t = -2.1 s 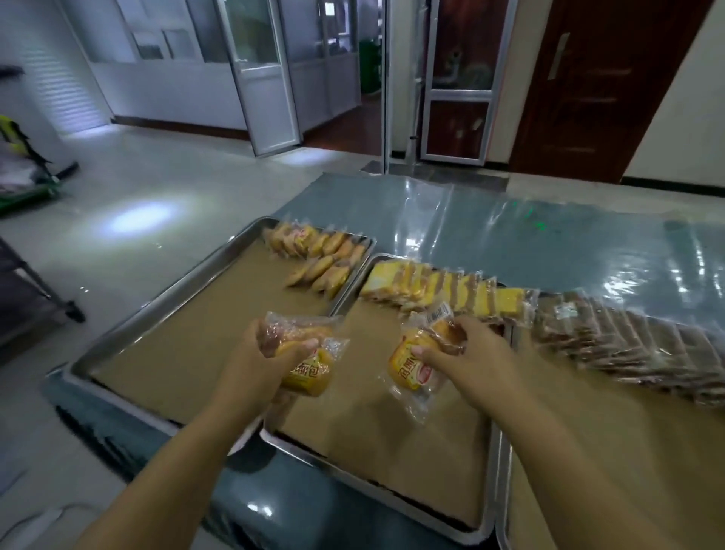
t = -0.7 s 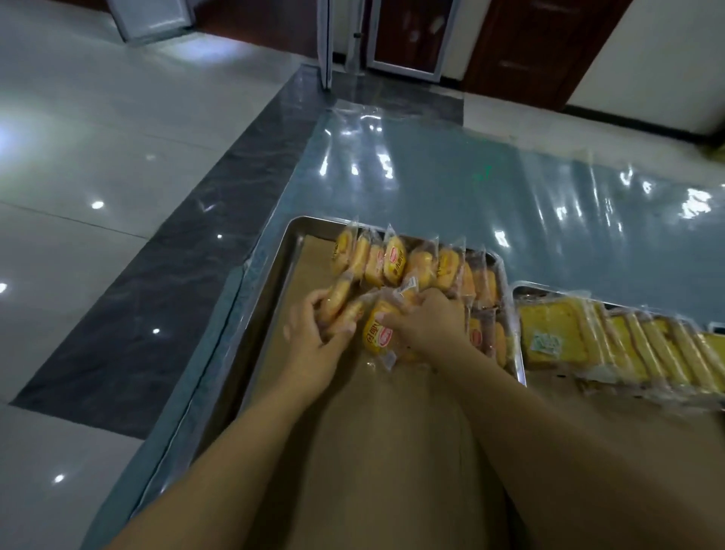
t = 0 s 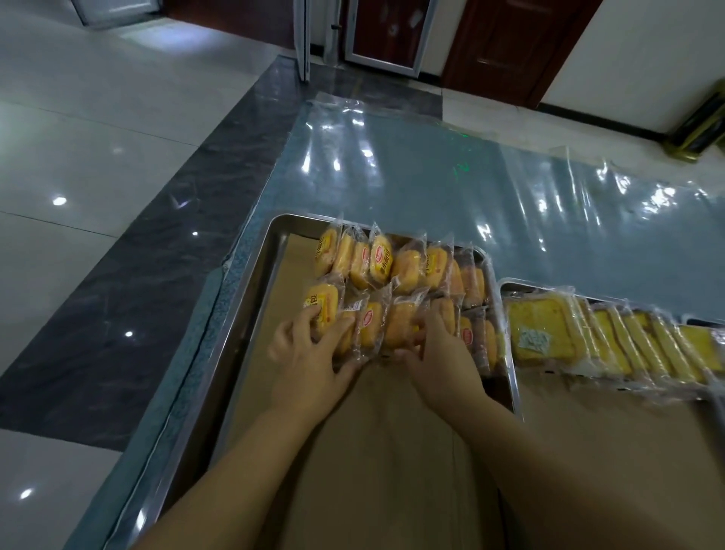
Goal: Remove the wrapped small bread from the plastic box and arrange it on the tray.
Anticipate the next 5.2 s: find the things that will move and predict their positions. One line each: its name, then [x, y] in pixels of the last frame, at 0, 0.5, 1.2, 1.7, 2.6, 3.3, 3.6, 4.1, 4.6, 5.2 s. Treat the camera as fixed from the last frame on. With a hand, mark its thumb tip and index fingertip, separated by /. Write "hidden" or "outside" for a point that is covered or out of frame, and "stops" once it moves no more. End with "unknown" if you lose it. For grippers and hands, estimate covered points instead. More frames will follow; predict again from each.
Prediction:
wrapped small yellow bread: [322, 305] [321, 290] [289, 324] stops
left hand: [358, 360]/[349, 317] [353, 358]/[342, 292] [531, 492]/[517, 438] outside outside outside outside outside outside outside
right hand: [397, 347]/[410, 317] [396, 337]/[400, 309] [664, 518]/[651, 470] outside outside outside outside outside outside outside

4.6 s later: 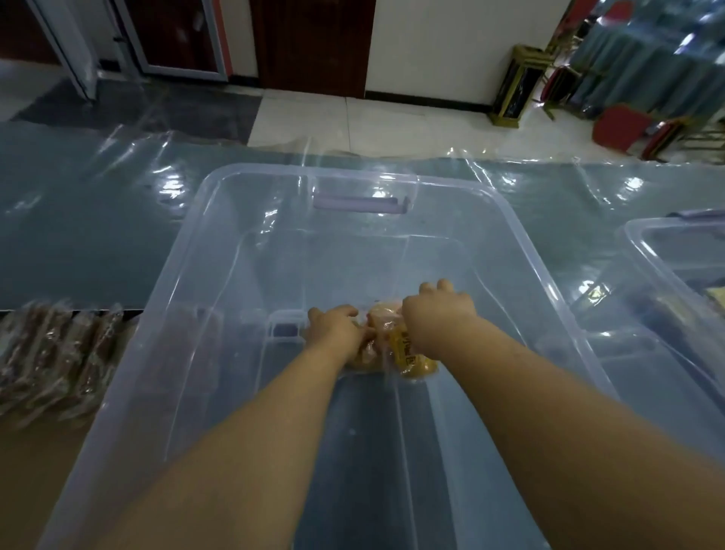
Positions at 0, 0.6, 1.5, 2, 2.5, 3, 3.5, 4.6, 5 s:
wrapped small yellow bread: [362, 349] [370, 316] [338, 308] [322, 264] hidden hidden hidden outside outside
wrapped small yellow bread: hidden [363, 352] hidden hidden hidden hidden hidden outside outside
wrapped small yellow bread: [408, 352] [415, 364] [374, 382] [391, 295] [163, 300] outside outside outside outside
wrapped small yellow bread: [385, 316] [395, 345] [410, 390] hidden hidden hidden hidden outside outside
left hand: [371, 321]/[361, 314] [364, 320]/[349, 315] [320, 309]/[321, 289] [309, 248]/[300, 236] unknown
right hand: [418, 335]/[413, 310] [421, 363]/[419, 331] [363, 381]/[378, 339] [391, 301]/[414, 284] unknown

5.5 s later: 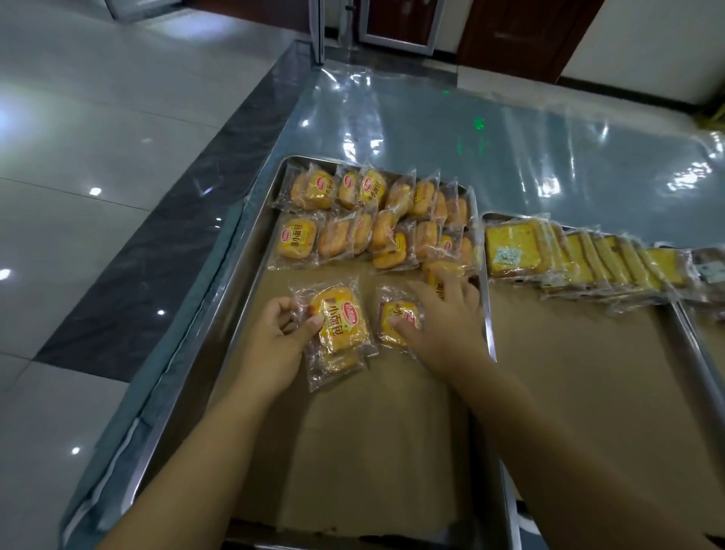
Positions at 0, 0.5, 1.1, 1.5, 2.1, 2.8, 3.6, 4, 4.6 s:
wrapped small yellow bread: [339, 318] [407, 347] [410, 446] [430, 486] [437, 490] stops
wrapped small yellow bread: [336, 357] [342, 376] [348, 404] [361, 470] stops
wrapped small yellow bread: [399, 322] [395, 311] [395, 311] [395, 311] [398, 318] [352, 343] [303, 387] [265, 445] [247, 471]
wrapped small yellow bread: [448, 336] [447, 334] [447, 334] [447, 334] [446, 341] [433, 340] [402, 383] [426, 416] [436, 411]
left hand: [319, 317]/[309, 304] [315, 362]/[305, 354] [345, 432]/[346, 388] [377, 495]/[364, 452] [385, 363]/[404, 337] [361, 356]/[359, 328] [320, 403]/[310, 363] [285, 470]/[274, 419] [330, 370]/[318, 345]
right hand: [390, 315]/[406, 280] [408, 362]/[415, 337] [423, 459]/[412, 408] [447, 498]/[413, 450] [452, 373]/[456, 341] [430, 359]/[436, 337] [395, 393]/[398, 358] [415, 418]/[428, 386] [433, 345]/[459, 322]

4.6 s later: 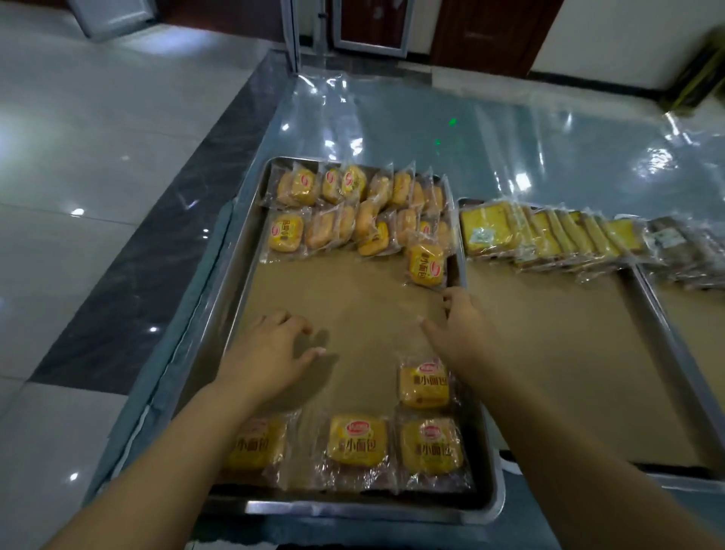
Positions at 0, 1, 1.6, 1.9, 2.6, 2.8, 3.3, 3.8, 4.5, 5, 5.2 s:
wrapped small yellow bread: [285, 232] [285, 232] [285, 232] [285, 232] [285, 232] [285, 232] [285, 232] [284, 232] [297, 267] [318, 301] [330, 307]
wrapped small yellow bread: [321, 229] [320, 217] [303, 301] [306, 300] [280, 326] [276, 347] [278, 382] [268, 388] stops
wrapped small yellow bread: [346, 223] [346, 223] [346, 223] [346, 223] [346, 223] [346, 223] [346, 223] [346, 223] [355, 267] [381, 302] [391, 309]
wrapped small yellow bread: [426, 263] [416, 263] [386, 295] [376, 299] [339, 329] [340, 354] [350, 385] stops
left hand: [324, 345]/[312, 326] [303, 214]/[312, 205] [284, 275]/[286, 250] [304, 292]/[300, 262] [289, 331]/[286, 299] [284, 358]/[281, 321] [287, 355]/[284, 323] [293, 262]/[297, 243] [296, 271]/[294, 257] [318, 306]/[319, 282] [331, 312]/[332, 283]
right hand: [417, 317]/[440, 296] [414, 265]/[429, 243] [392, 272]/[391, 269] [388, 280]/[389, 261] [329, 339]/[330, 303] [323, 367]/[329, 324] [326, 356]/[335, 319] [336, 229]/[356, 217] [375, 244]/[360, 241] [370, 304]/[372, 280] [378, 313]/[384, 289]

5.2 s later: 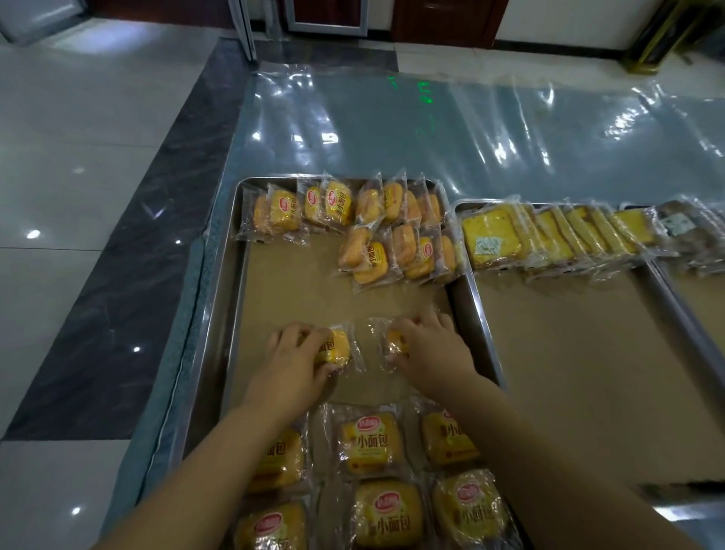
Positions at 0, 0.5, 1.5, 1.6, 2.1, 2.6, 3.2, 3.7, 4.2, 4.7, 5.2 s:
wrapped small yellow bread: [332, 348] [367, 369] stops
wrapped small yellow bread: [400, 341] [430, 369] [439, 368] stops
wrapped small yellow bread: [355, 247] [355, 247] [333, 255] [323, 270] [296, 287] [287, 308] [273, 362] [273, 376] [274, 389] stops
wrapped small yellow bread: [372, 263] [372, 263] [370, 267] [370, 269] [368, 272] [362, 285] [368, 299] [340, 321] [320, 302] [272, 312] [269, 312]
wrapped small yellow bread: [404, 244] [404, 244] [404, 244] [404, 244] [404, 244] [404, 244] [404, 244] [404, 244] [404, 244] [398, 246] [344, 308]
left hand: [336, 360]/[331, 325] [380, 378]/[373, 337] [315, 251]/[321, 249] [299, 256]/[306, 259] [292, 277]/[285, 261] [306, 313]/[304, 295] [300, 376]/[290, 342] [301, 341]/[299, 324] [333, 310]/[330, 294] [287, 331]/[281, 304] [281, 334]/[280, 311]
right hand: [387, 353]/[390, 322] [413, 353]/[419, 329] [392, 273]/[389, 263] [391, 275]/[389, 266] [386, 281]/[384, 267] [400, 289]/[379, 273] [385, 295]/[383, 301] [378, 326]/[369, 314] [393, 296]/[393, 294] [411, 245]/[421, 245] [358, 337]/[344, 325]

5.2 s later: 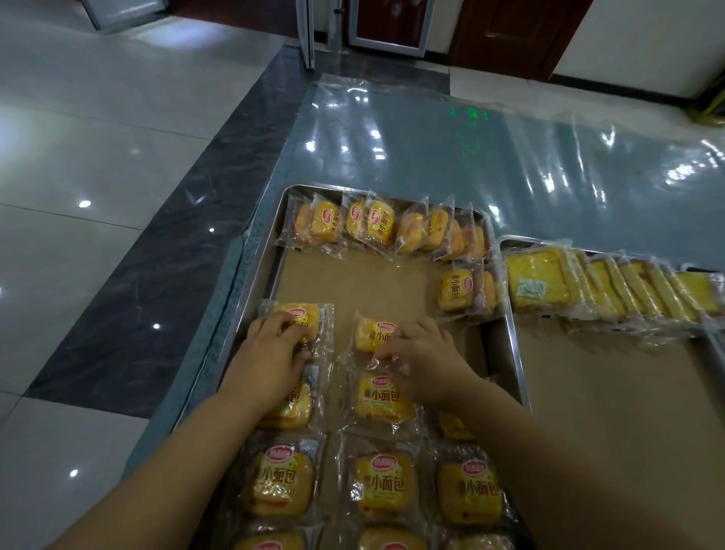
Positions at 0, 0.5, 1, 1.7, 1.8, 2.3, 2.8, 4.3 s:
wrapped small yellow bread: [377, 336] [372, 331] [387, 316] stops
wrapped small yellow bread: [457, 289] [457, 289] [457, 289] [457, 331] [462, 341] [457, 351] stops
wrapped small yellow bread: [487, 290] [487, 290] [483, 288] [464, 300] [472, 294] [458, 283] [439, 286] [441, 298]
left hand: [306, 349]/[308, 324] [305, 347]/[318, 325] [365, 323]/[371, 311] [451, 315]/[444, 282] [452, 328]/[442, 296] [439, 267]/[445, 294] [415, 289]/[420, 286] [421, 255]/[415, 216]
right hand: [384, 365]/[371, 350] [373, 349]/[370, 320] [469, 298]/[486, 275] [483, 307]/[479, 290] [493, 299]/[492, 283] [483, 296]/[483, 277] [467, 297]/[478, 272] [443, 242]/[447, 238]

